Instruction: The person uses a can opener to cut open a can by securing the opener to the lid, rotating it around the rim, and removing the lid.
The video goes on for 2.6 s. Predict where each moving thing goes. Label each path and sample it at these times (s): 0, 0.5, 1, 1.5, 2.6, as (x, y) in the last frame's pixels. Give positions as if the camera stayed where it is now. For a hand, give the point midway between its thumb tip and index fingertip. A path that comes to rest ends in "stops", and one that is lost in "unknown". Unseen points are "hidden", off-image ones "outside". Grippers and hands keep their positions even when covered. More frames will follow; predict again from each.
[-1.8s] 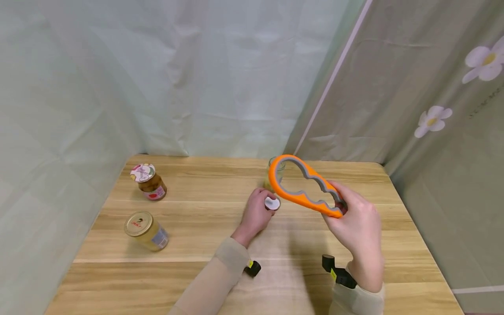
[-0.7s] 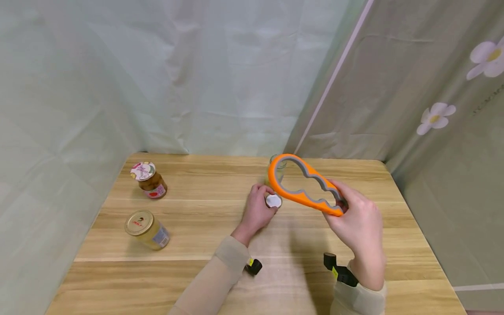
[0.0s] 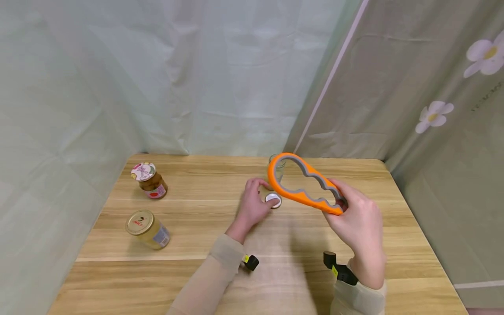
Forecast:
orange and gray jar opener: (306, 185) (302, 185) (297, 187) (295, 189) (291, 192)
left hand: (265, 194) (256, 189) (245, 190) (234, 193) (189, 192)
right hand: (321, 192) (317, 194) (313, 195) (311, 196) (305, 198)

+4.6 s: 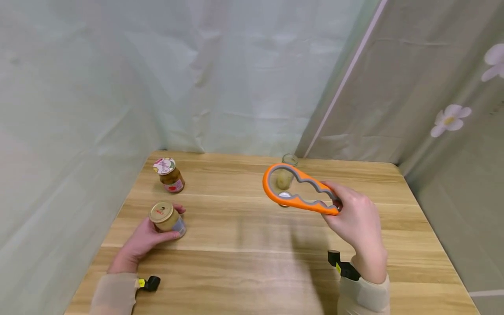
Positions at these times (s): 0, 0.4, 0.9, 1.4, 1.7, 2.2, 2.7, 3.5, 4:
glass jar of pale fruit with blue label: (172, 223) (172, 223) (172, 222) (172, 222) (172, 222) (171, 222) (172, 222) (190, 213) (240, 198)
gold lid with white underside: (161, 212) (161, 212) (161, 212) (162, 212) (162, 212) (162, 211) (162, 212) (182, 201) (238, 184)
left hand: (170, 222) (172, 223) (173, 222) (173, 223) (174, 223) (174, 223) (175, 223) (194, 213) (244, 203)

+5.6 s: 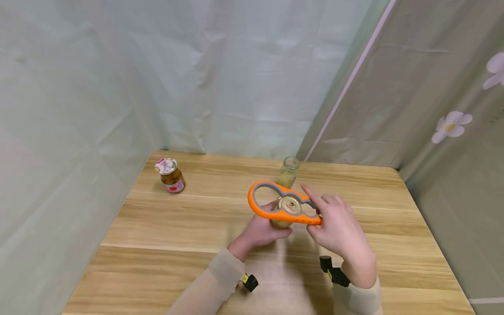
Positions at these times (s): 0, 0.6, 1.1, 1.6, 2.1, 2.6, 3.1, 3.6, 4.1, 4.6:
orange and gray jar opener: (286, 204) (282, 202) (282, 204) (282, 204) (282, 205) (282, 206) (283, 206) (284, 207) (283, 215) (283, 216)
gold lid with white underside: (290, 206) (286, 204) (286, 206) (287, 207) (287, 207) (288, 208) (288, 208) (289, 208) (289, 215) (289, 217)
left hand: (286, 218) (284, 217) (285, 218) (287, 218) (288, 218) (288, 220) (289, 220) (290, 222) (293, 228) (292, 229)

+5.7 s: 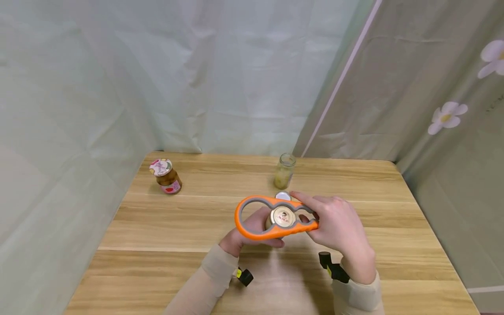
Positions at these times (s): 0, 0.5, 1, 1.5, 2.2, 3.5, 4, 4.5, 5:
orange and gray jar opener: (277, 217) (276, 220) (277, 219) (286, 200) (306, 190) (319, 189) (315, 190) stops
glass jar of pale fruit with blue label: (276, 225) (271, 226) (273, 224) (278, 227) (269, 223) (251, 173) (253, 168) stops
gold lid with white underside: (283, 217) (283, 219) (284, 218) (293, 202) (310, 195) (322, 193) (319, 194) stops
left hand: (287, 227) (286, 230) (285, 231) (282, 236) (275, 235) (253, 173) (255, 166) (254, 166) (249, 167)
right hand: (291, 208) (289, 209) (289, 207) (298, 196) (308, 199) (319, 198) (317, 197) stops

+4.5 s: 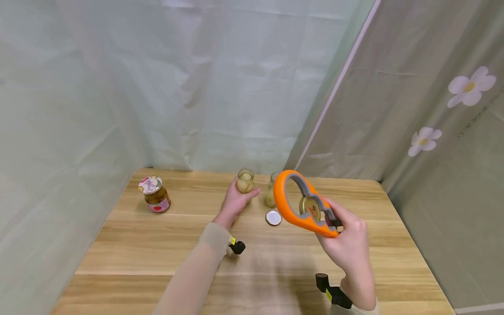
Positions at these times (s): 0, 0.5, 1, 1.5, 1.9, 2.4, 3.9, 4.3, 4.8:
orange and gray jar opener: (306, 206) (304, 206) (301, 204) (295, 206) (290, 210) (283, 216) (277, 222) stops
gold lid with white underside: (310, 209) (309, 210) (305, 209) (299, 210) (294, 213) (288, 219) (283, 223) stops
left hand: (245, 183) (241, 183) (230, 183) (220, 176) (248, 192) (274, 212) stops
right hand: (309, 212) (307, 213) (306, 212) (302, 213) (299, 214) (292, 216) (287, 217) stops

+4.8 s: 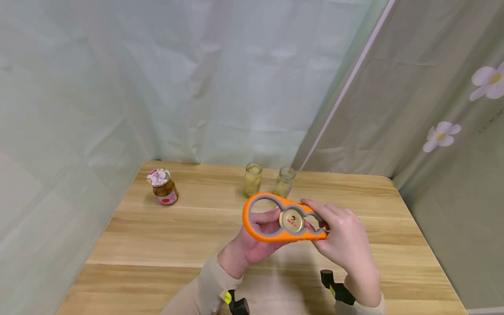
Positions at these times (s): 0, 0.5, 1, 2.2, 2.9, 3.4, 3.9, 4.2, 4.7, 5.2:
orange and gray jar opener: (286, 219) (286, 219) (297, 207) (301, 202) (301, 202) (302, 200) (301, 203) stops
gold lid with white underside: (291, 220) (291, 221) (282, 209) (253, 184) (251, 183) (247, 195) (253, 204) (253, 207) stops
left hand: (284, 211) (280, 210) (272, 201) (246, 182) (246, 182) (246, 193) (251, 203) (250, 207) (249, 209) (248, 210)
right hand: (295, 214) (295, 214) (306, 206) stops

